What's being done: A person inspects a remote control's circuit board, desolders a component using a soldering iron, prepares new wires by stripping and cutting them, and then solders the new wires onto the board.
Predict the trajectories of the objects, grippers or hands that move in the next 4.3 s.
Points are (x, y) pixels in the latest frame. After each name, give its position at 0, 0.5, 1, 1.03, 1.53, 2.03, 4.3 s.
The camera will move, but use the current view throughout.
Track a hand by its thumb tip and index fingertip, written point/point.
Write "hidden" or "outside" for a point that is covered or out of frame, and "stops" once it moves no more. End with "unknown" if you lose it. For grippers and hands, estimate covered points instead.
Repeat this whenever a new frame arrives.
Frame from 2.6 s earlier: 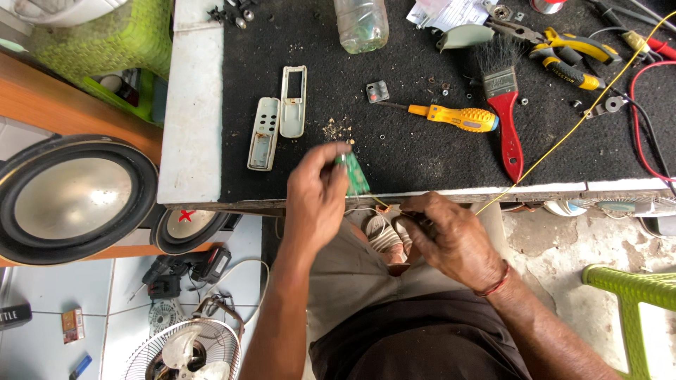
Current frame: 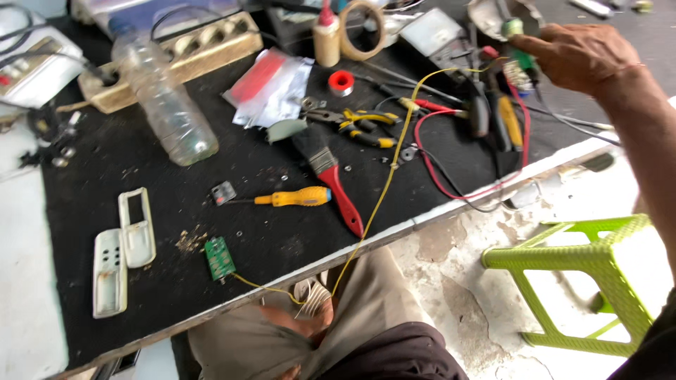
green-handled soldering iron: (515, 37) (512, 36) (599, 107) (588, 124) (585, 202) (503, 194) (496, 208)
right hand: (540, 58)/(510, 37) (518, 65)/(499, 39) (600, 125)/(613, 157) (598, 151)/(612, 175) (569, 236)/(585, 222) (526, 245)/(523, 205) (525, 249)/(527, 233)

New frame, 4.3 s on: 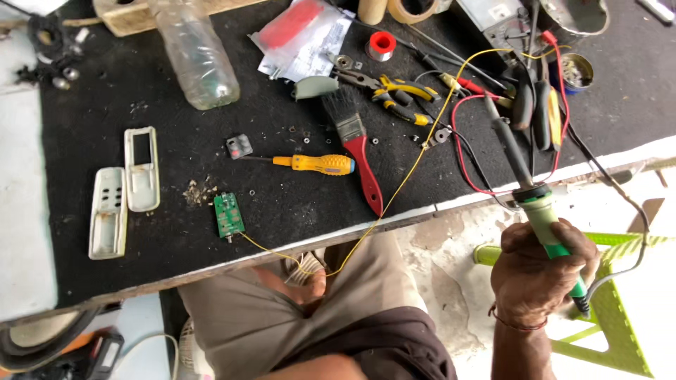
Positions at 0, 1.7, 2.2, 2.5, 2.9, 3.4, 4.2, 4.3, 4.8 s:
green-handled soldering iron: (536, 204) (505, 213) (511, 210) (551, 217) (537, 219) (457, 198) (334, 239) (328, 242) (317, 250)
red spool of solder wire: (381, 45) (381, 45) (381, 45) (364, 75) (343, 111) (294, 195) (291, 292) (290, 296) (271, 313)
right hand: (560, 249)/(563, 233) (516, 233)/(541, 249) (561, 265)/(550, 226) (572, 260)/(574, 241) (571, 272)/(569, 241) (464, 234)/(459, 236) (322, 287)/(336, 266) (315, 289)/(330, 271) (316, 302)/(328, 278)

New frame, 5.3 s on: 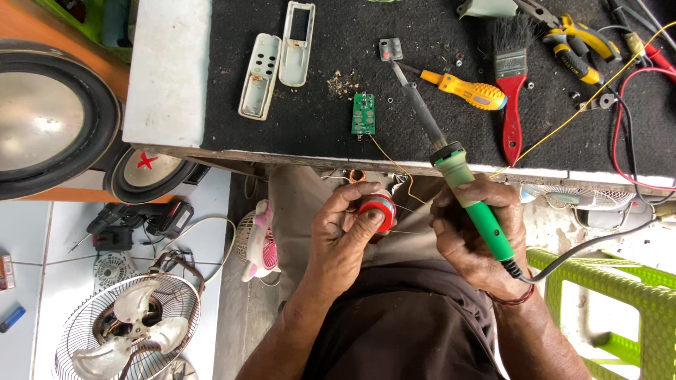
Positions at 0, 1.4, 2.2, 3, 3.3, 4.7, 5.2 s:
green-handled soldering iron: (452, 165) (483, 193) (454, 144) (490, 171) (498, 199) (457, 190) (456, 189)
red spool of solder wire: (377, 212) (294, 210) (295, 122) (297, 129) (297, 129) (297, 129) hidden
left hand: (379, 210)/(378, 186) (298, 206)/(286, 193) (328, 165)/(325, 127) (336, 153)/(338, 143) (343, 140)/(339, 135) (346, 132)/(346, 134) (347, 133)/(346, 132)
right hand: (434, 226)/(464, 197) (464, 249)/(496, 221) (430, 186)/(456, 172) (496, 201)/(505, 202) (528, 243)/(515, 210) (485, 205)/(478, 188) (484, 205)/(474, 187)

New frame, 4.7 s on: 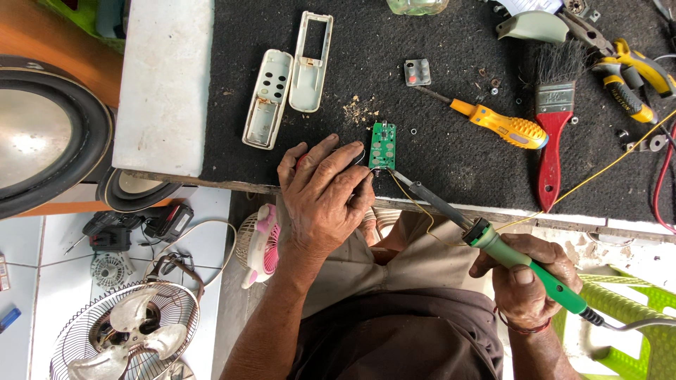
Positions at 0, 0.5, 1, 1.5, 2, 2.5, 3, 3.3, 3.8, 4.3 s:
right hand: (521, 266)/(510, 238) (519, 266)/(506, 238) (517, 267)/(505, 240) (515, 267)/(503, 237) (517, 270)/(508, 244) (513, 269)/(505, 242) (518, 272)/(511, 244) (519, 271)/(508, 243) (516, 272)/(506, 245) (529, 278)/(517, 247)

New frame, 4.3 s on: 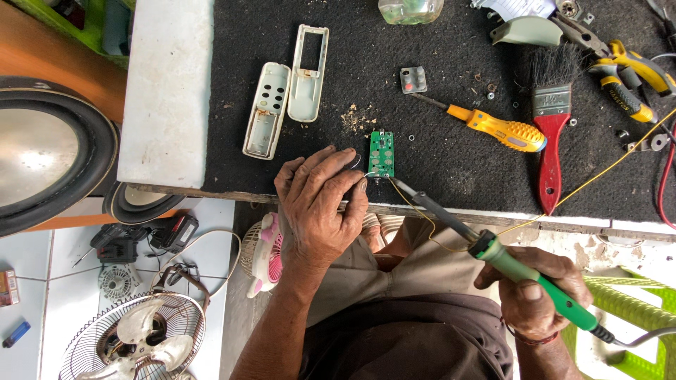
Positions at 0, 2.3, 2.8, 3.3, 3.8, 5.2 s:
small green circuit board: (381, 154) (381, 154) (381, 154) (406, 172) (415, 187) (403, 202)
long yellow wire: (614, 165) (614, 165) (620, 165) (616, 161) (616, 162) (634, 172)
left hand: (361, 178)/(360, 176) (375, 247)/(367, 220) (380, 243)/(387, 229) (395, 224)/(444, 164) (405, 207)/(427, 174) (381, 240)/(428, 235)
right hand: (530, 283)/(517, 252) (448, 211)/(453, 190) (416, 211)/(421, 205) (448, 222)/(450, 214) (464, 217)/(467, 209) (468, 232)/(470, 223)

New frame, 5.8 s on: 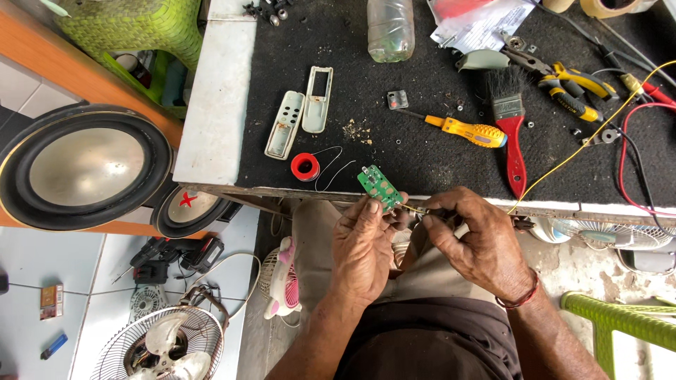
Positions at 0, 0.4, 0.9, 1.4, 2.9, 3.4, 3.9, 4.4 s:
small green circuit board: (379, 188) (381, 192) (386, 186) (374, 181) (395, 176) (370, 150) (373, 156) (373, 156)
long yellow wire: (573, 155) (570, 152) (556, 159) (558, 160) (560, 156) (571, 151) (569, 153) (575, 150)
left hand: (375, 203)/(384, 188) (392, 211)/(384, 199) (399, 211)/(392, 189) (387, 206)/(374, 184) (385, 195)/(378, 193) (369, 174)/(364, 172) (385, 216)/(378, 194) (435, 209)/(441, 191)
right hand: (425, 218)/(428, 206) (418, 215)/(420, 210) (418, 219)/(418, 216) (411, 220)/(411, 216) (420, 219)/(416, 211) (417, 222)/(428, 203) (431, 208)/(434, 196) (448, 212)/(448, 197)

